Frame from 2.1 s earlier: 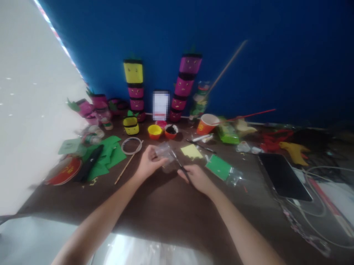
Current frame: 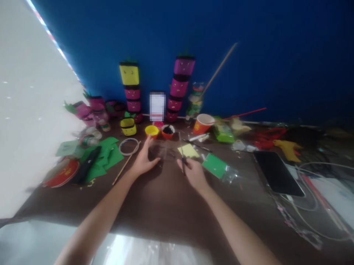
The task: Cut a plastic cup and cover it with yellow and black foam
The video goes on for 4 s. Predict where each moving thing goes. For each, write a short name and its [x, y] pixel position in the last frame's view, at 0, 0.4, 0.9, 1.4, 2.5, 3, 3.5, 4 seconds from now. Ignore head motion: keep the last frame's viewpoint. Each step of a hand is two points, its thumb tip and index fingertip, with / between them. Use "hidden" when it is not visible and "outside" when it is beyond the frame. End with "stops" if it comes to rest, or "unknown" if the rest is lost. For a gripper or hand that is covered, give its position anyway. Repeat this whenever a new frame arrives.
clear plastic cup: [159, 152] [161, 151] [156, 146] [162, 151] [162, 152] [156, 146] [155, 147] [165, 154]
black-handled scissors: [183, 160] [182, 159] [180, 168] [178, 169] [180, 166] [184, 162] stops
left hand: [160, 158]/[150, 135] [161, 158]/[154, 137] [157, 150]/[155, 144] [164, 159]/[158, 144] [163, 157]/[159, 145] [156, 151]/[153, 144] [158, 151]/[152, 146] [162, 160]/[160, 151]
right hand: [176, 161]/[184, 170] [175, 163]/[182, 171] [173, 169]/[181, 176] [173, 170]/[178, 179] [176, 166]/[184, 177] [177, 162]/[184, 172] [176, 163]/[184, 172] [177, 164]/[187, 173]

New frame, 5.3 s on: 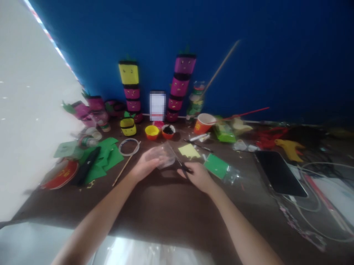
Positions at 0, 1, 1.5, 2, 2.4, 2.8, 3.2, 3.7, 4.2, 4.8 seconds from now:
clear plastic cup: [165, 155] [164, 156] [166, 158] [167, 161] [164, 158] [163, 158] [163, 159] [163, 160] [165, 162] [166, 164]
left hand: [159, 160]/[163, 148] [158, 160]/[163, 149] [159, 162]/[166, 151] [160, 167]/[169, 155] [155, 158]/[168, 156] [154, 158]/[168, 162] [153, 152]/[166, 163] [154, 153]/[167, 164] [157, 156]/[169, 166] [159, 158]/[171, 172]

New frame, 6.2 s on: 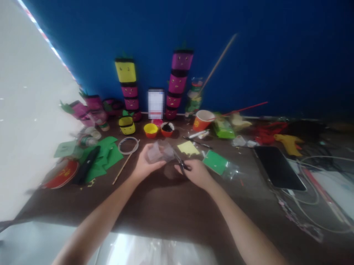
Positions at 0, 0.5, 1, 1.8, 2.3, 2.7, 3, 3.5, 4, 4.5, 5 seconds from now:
clear plastic cup: [160, 152] [162, 154] [159, 153] [160, 150] [163, 149] [157, 146] [160, 146] [160, 146] [159, 147] [160, 144] [159, 144]
black-handled scissors: [181, 163] [182, 164] [181, 164] [189, 154] [181, 159] stops
left hand: [165, 163]/[157, 148] [162, 162]/[161, 150] [156, 156]/[161, 151] [161, 158]/[153, 140] [167, 160]/[155, 136] [160, 153]/[151, 135] [159, 153]/[146, 131] [160, 152]/[148, 132] [159, 151]/[153, 138] [154, 144]/[153, 139] [152, 144]/[152, 139]
right hand: [175, 166]/[184, 174] [177, 168]/[188, 175] [177, 169]/[188, 177] [181, 157]/[191, 166] [177, 162]/[182, 170] [178, 162]/[184, 170] [179, 160]/[184, 169] [178, 160]/[183, 168] [179, 159]/[186, 169] [179, 158]/[187, 169] [177, 161]/[185, 170]

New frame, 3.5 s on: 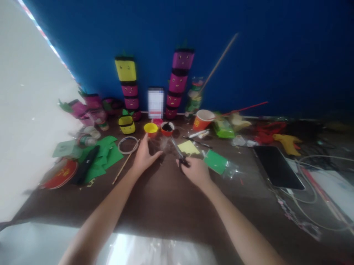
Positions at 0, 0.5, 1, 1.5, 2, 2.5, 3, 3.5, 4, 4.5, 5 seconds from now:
clear plastic cup: [160, 146] [159, 147] [160, 143] [160, 144] [158, 141] [159, 143] [159, 143] [160, 143] [158, 143] [153, 143] [155, 142]
left hand: [160, 151]/[148, 132] [159, 151]/[154, 137] [154, 143]/[153, 138] [153, 143]/[152, 138] [145, 141]/[150, 137] [147, 142]/[152, 135] [149, 143]/[149, 135] [155, 150]/[150, 134] [154, 148]/[150, 137] [138, 136]/[149, 141] [152, 143]/[152, 138]
right hand: [178, 160]/[183, 168] [179, 159]/[186, 168] [179, 158]/[187, 168] [177, 160]/[185, 169] [176, 161]/[185, 169] [174, 164]/[184, 173] [173, 166]/[183, 173] [173, 166]/[184, 175] [174, 163]/[184, 173] stops

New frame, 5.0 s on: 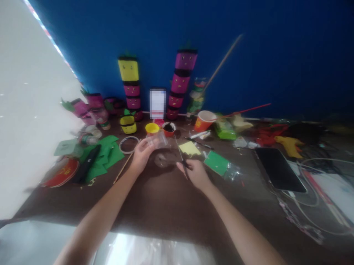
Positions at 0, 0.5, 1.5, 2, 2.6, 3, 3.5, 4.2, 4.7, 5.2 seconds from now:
clear plastic cup: [157, 142] [157, 147] [158, 147] [139, 136] [143, 143] [140, 142] [146, 142] [151, 142] [143, 142] [150, 139]
black-handled scissors: [183, 160] [183, 161] [182, 161] [189, 155] [200, 158] [200, 156] [184, 158] [183, 183] [173, 168] [197, 155]
left hand: [154, 143]/[154, 138] [161, 152]/[153, 142] [161, 152]/[154, 141] [144, 140]/[134, 133] [129, 141]/[139, 138] [127, 141]/[138, 138] [134, 140]/[143, 137] [144, 140]/[149, 138] [134, 139]/[140, 135] [143, 140]/[146, 136]
right hand: [176, 164]/[186, 173] [177, 164]/[188, 172] [176, 164]/[185, 172] [181, 159]/[188, 166] [191, 155]/[192, 161] [191, 155]/[192, 160] [182, 160]/[191, 166] [186, 187]/[198, 189] [174, 173]/[184, 176] [199, 164]/[205, 166]

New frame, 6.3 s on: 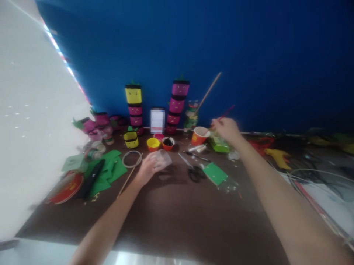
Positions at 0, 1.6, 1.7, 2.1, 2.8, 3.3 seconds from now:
red paintbrush: hidden [228, 137] [227, 137] [228, 136] [223, 143] [220, 146]

